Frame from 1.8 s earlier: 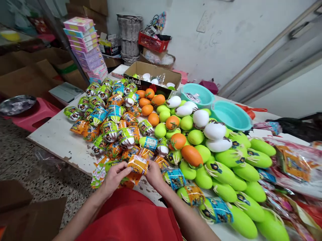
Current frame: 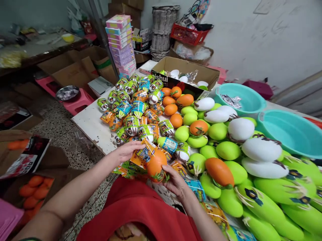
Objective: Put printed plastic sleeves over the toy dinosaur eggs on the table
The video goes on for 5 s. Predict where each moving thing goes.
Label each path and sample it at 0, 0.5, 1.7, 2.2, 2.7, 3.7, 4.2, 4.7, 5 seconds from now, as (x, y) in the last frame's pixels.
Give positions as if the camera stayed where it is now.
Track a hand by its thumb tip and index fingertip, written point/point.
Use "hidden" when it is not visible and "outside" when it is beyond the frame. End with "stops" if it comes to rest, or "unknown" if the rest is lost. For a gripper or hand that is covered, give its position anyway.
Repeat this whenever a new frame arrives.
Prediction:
orange printed sleeve: (146, 151) (144, 160) (149, 175) (150, 176) (168, 128) (164, 129) stops
orange dinosaur egg: (156, 165) (147, 169) (149, 178) (150, 175) (168, 129) (164, 130) stops
green printed sleeve: hidden hidden hidden hidden (121, 161) (126, 156) (138, 165) (143, 160) (142, 162)
left hand: (148, 147)/(150, 146) (153, 155)/(153, 157) (145, 189)/(153, 174) (147, 191)/(155, 177) (120, 152)/(121, 153) (121, 155)/(122, 158) (137, 157)/(133, 164) (139, 157)/(140, 159) (139, 152)/(136, 147)
right hand: (162, 166)/(156, 161) (149, 178)/(148, 156) (154, 186)/(150, 170) (151, 192)/(150, 176) (167, 133)/(167, 134) (150, 168)/(150, 163) (141, 163)/(146, 170) (151, 160)/(152, 165) (157, 166)/(157, 169)

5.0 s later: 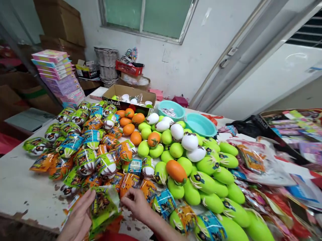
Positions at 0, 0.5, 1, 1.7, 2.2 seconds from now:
green printed sleeve: (104, 205) (103, 201) (97, 203) (86, 200) (84, 206)
white dinosaur egg: (190, 142) (189, 143) (188, 143) (114, 194) (100, 208)
left hand: (99, 194)/(95, 188) (97, 191)/(99, 188) (92, 190)/(88, 189) (87, 192)/(92, 189) (88, 194)/(91, 197)

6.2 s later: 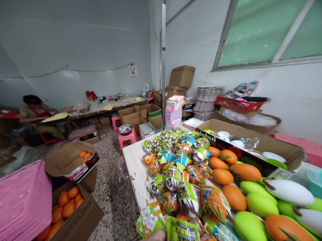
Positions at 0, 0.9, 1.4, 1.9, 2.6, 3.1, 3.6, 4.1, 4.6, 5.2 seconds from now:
green printed sleeve: (183, 230) hidden hidden (189, 237) outside outside outside outside outside outside

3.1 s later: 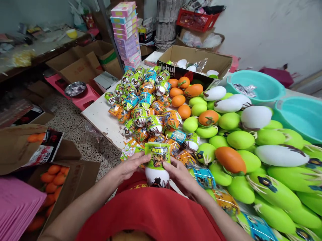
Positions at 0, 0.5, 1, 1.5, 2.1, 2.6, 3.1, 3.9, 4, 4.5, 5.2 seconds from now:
green printed sleeve: (157, 155) (160, 157) (158, 161) (159, 163) (160, 167) (162, 155) (161, 102) (157, 108) stops
white dinosaur egg: (157, 172) (159, 173) (158, 173) (158, 174) (160, 168) (162, 155) (161, 103) (157, 109) stops
left hand: (152, 158)/(156, 156) (155, 164)/(159, 161) (154, 167)/(160, 161) (153, 168)/(158, 163) (155, 174)/(157, 164) (157, 161)/(161, 153) (127, 133)/(128, 134) (122, 145)/(124, 145) (123, 147)/(126, 145) (141, 151)/(139, 148) (138, 143)/(138, 137)
right hand: (163, 163)/(156, 156) (165, 167)/(158, 160) (167, 168)/(160, 160) (167, 169)/(160, 162) (163, 178)/(160, 166) (164, 164)/(160, 154) (159, 99)/(160, 104) unknown

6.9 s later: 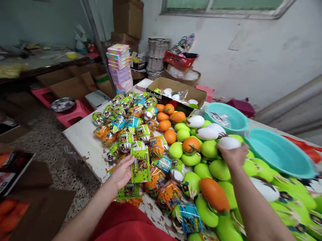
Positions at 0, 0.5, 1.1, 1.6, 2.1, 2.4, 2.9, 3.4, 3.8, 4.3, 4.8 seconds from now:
green printed sleeve: (140, 164) (142, 169) (141, 179) (143, 179) (139, 187) (145, 196) (143, 201) (142, 206) (146, 169) (150, 105) (148, 104)
white dinosaur egg: (229, 144) (183, 170) (150, 194) (145, 198) (138, 211) (141, 216) (141, 215) (142, 204) (146, 168) (149, 106) (148, 105)
left hand: (135, 158)/(133, 155) (139, 162)/(139, 158) (141, 173)/(142, 174) (134, 171)/(137, 165) (135, 202)/(143, 187) (136, 209)/(143, 198) (135, 217)/(143, 203) (134, 219)/(144, 201) (135, 176)/(140, 167) (108, 160)/(114, 162) (106, 162)/(109, 165)
right hand: (215, 142)/(241, 142) (191, 168)/(185, 163) (155, 202)/(148, 181) (149, 201)/(144, 180) (146, 200)/(139, 187) (145, 213)/(139, 198) (145, 217)/(142, 200) (144, 222)/(142, 202) (145, 180)/(144, 169) (146, 101)/(145, 104) unknown

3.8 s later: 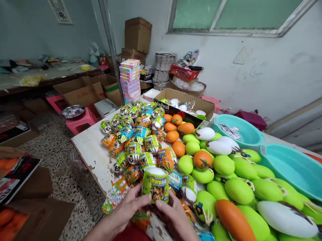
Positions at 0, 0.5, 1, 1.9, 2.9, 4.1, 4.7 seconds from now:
green printed sleeve: (155, 185) (157, 116) (156, 115) (153, 112) stops
white dinosaur egg: (155, 185) (157, 117) (156, 116) (153, 113) stops
green printed sleeve: hidden hidden hidden (132, 206) hidden (161, 192) (165, 180)
left hand: (148, 195)/(151, 184) (117, 173)/(122, 175) (113, 175)/(115, 177) (134, 199)/(132, 200) (97, 103)/(97, 106) (167, 184)/(167, 180) (167, 175)/(165, 173)
right hand: (159, 201)/(156, 186) (155, 113)/(154, 115) unknown

